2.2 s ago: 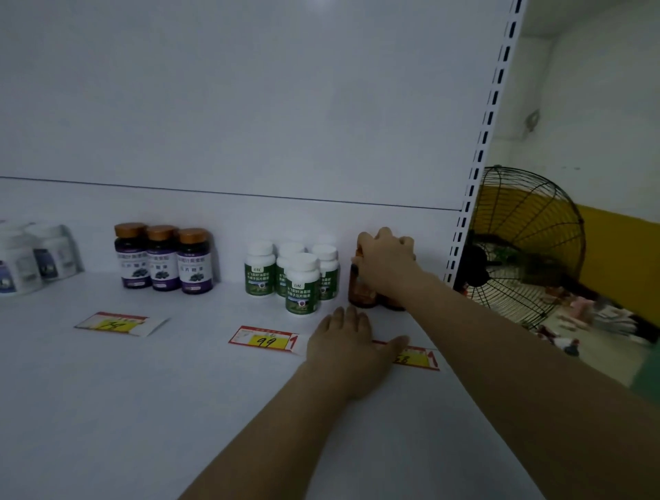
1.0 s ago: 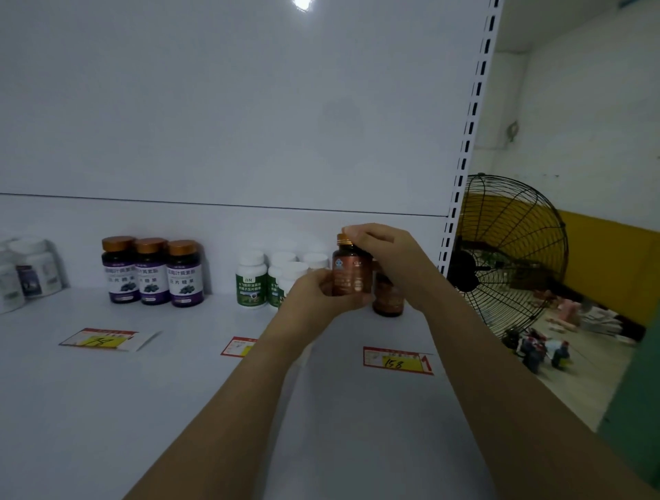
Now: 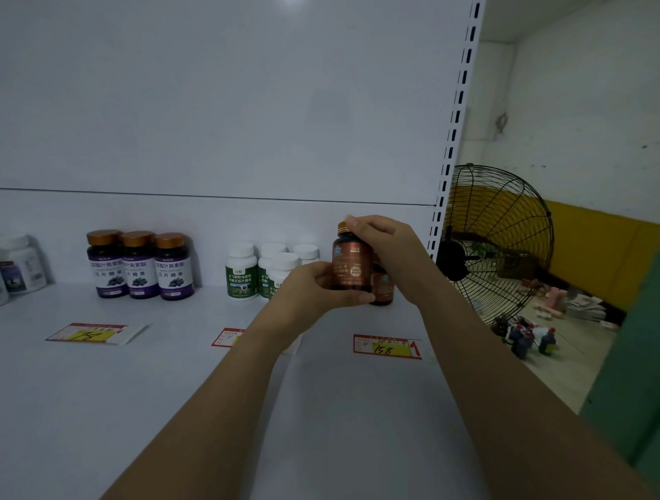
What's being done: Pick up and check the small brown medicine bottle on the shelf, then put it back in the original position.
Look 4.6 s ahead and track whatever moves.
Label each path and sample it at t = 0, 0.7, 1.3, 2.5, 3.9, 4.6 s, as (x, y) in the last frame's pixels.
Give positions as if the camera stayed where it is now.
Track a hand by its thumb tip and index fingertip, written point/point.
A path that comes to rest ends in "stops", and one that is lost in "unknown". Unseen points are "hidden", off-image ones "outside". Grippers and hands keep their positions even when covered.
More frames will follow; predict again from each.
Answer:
small brown medicine bottle with orange cap: (352, 257) (352, 253) (347, 246) (360, 250) (343, 273) (343, 249)
left hand: (372, 297)/(360, 271) (375, 293)/(351, 265) (371, 286)/(358, 262) (371, 285)/(358, 268) (347, 250)/(354, 294) (359, 288)/(344, 264)
right hand: (347, 218)/(341, 227) (354, 214)/(350, 218) (353, 212)/(341, 217) (360, 213)/(357, 196) (338, 231)/(341, 263) (344, 223)/(341, 207)

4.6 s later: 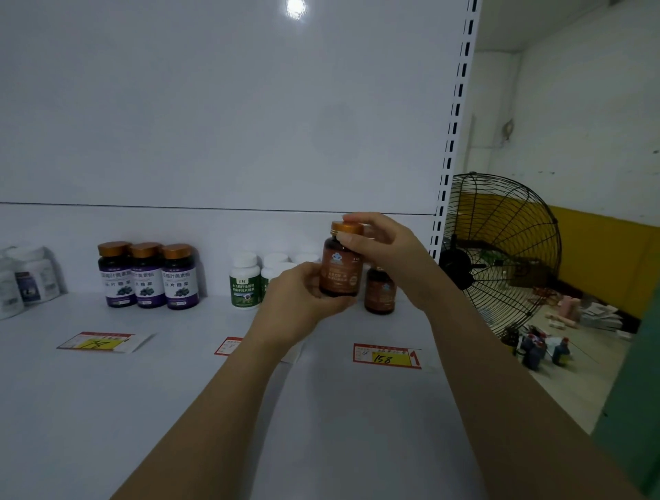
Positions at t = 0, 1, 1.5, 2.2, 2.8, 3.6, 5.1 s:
small brown medicine bottle with orange cap: (341, 260) (343, 285) (349, 287) stops
small brown medicine bottle with orange cap: (381, 288) (378, 282) (377, 280) (358, 268) (356, 264) (351, 262) (354, 266)
left hand: (358, 297)/(342, 274) (351, 336)/(338, 312) (352, 336)/(344, 312) (367, 309)/(362, 289) (366, 307)/(366, 287) (368, 307)/(365, 285) (375, 308)/(362, 285)
right hand: (341, 234)/(340, 218) (345, 282)/(360, 270) (377, 259)/(383, 250) (360, 227)/(365, 237) (362, 230)/(368, 234) (363, 230)/(356, 228) (357, 231)/(353, 218)

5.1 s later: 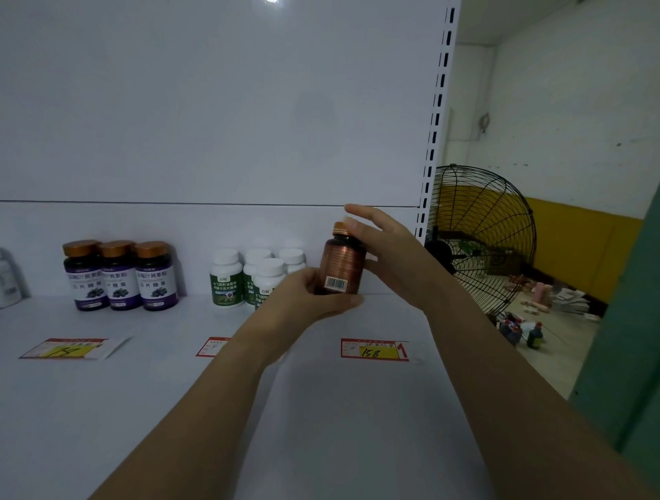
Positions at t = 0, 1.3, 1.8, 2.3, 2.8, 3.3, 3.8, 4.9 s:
small brown medicine bottle with orange cap: (341, 261) (328, 242) (338, 231) (345, 275) (344, 284) (343, 257) (363, 252) (363, 278)
left hand: (363, 302)/(349, 280) (343, 285)/(326, 242) (350, 281)/(337, 237) (345, 257)/(357, 284) (350, 277)/(356, 301) (355, 296)/(341, 273) (350, 316)/(333, 289) (358, 335)/(335, 306)
right hand: (342, 224)/(338, 211) (328, 257)/(320, 209) (343, 224)/(331, 192) (343, 234)/(337, 262) (337, 243)/(330, 266) (345, 229)/(337, 214) (362, 226)/(368, 210) (360, 265)/(373, 243)

